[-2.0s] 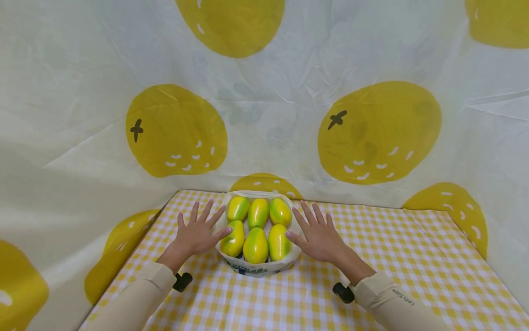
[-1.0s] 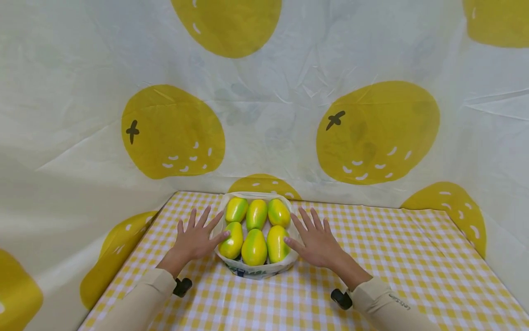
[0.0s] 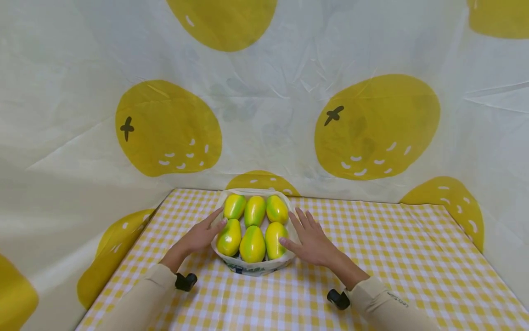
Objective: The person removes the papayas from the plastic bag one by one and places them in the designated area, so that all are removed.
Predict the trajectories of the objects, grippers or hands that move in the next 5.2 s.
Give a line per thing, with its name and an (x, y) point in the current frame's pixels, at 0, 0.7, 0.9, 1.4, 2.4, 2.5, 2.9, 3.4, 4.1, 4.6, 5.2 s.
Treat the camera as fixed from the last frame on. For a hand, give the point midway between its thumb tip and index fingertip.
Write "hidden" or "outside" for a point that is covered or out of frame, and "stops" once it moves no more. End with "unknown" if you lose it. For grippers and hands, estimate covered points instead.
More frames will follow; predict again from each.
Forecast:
yellow-green papaya: (276, 240) (276, 240) (276, 240) (276, 240) (276, 239) (276, 239) (276, 238) (275, 239) (277, 238) (280, 233) (286, 228)
left hand: (229, 214) (226, 218) (226, 219) stops
right hand: (291, 226) (285, 223) (285, 222) (281, 224) (277, 236) (277, 236) (277, 238) (277, 238) (277, 237) (281, 232) (286, 227)

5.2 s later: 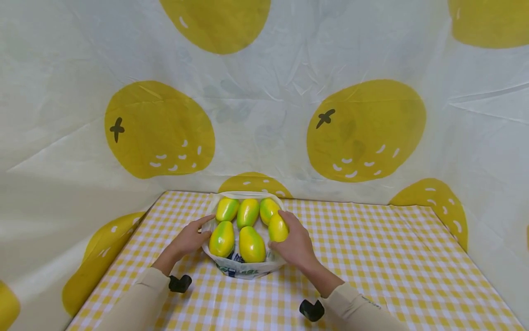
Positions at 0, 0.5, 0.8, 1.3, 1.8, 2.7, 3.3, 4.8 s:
yellow-green papaya: (279, 229) (286, 223) (292, 220) (299, 219) (310, 216) (322, 215) (332, 214) (352, 213)
right hand: (280, 228) (286, 223) (293, 220) (301, 218) (312, 216) (324, 215) (333, 215) (354, 214)

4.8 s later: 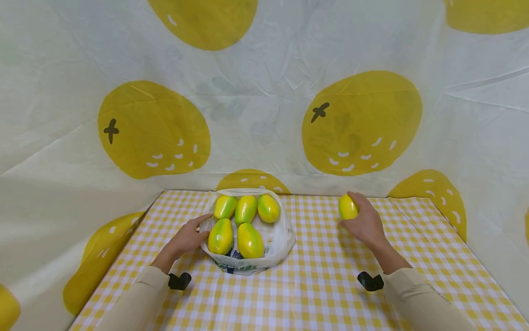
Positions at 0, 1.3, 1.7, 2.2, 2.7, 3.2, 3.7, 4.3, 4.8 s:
yellow-green papaya: (349, 208) (361, 204) (363, 203) (367, 205) (372, 205) (375, 205) (380, 206) (379, 209) (378, 211)
right hand: (351, 208) (364, 204) (366, 203) (370, 204) (375, 204) (379, 205) (384, 206) stops

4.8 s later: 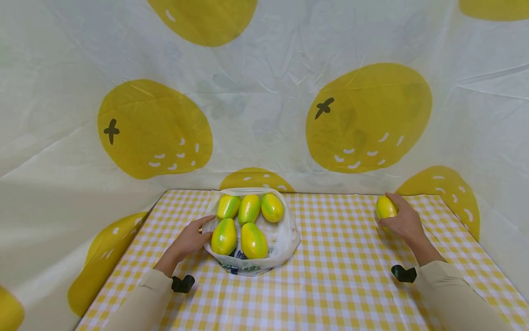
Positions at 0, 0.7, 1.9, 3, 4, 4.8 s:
yellow-green papaya: (386, 210) (388, 212) (395, 217) hidden (397, 219) (397, 219)
right hand: (391, 208) (393, 211) (396, 210) (372, 200) (341, 204) (322, 212)

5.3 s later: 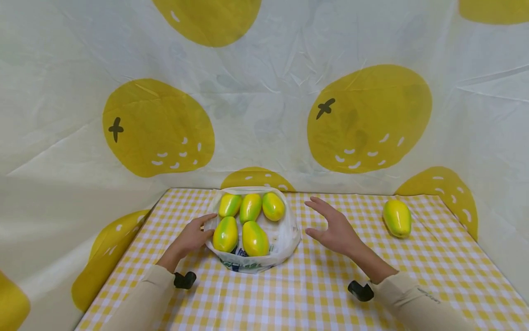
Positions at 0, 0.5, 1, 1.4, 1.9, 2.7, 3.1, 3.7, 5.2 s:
yellow-green papaya: (255, 239) (255, 239) (255, 239) (255, 239) (255, 239) (253, 238) (253, 238) (254, 236) (269, 226)
right hand: (312, 217) (299, 224) (286, 227) (272, 229) (256, 232) (250, 238) (251, 239) (253, 236) (268, 226)

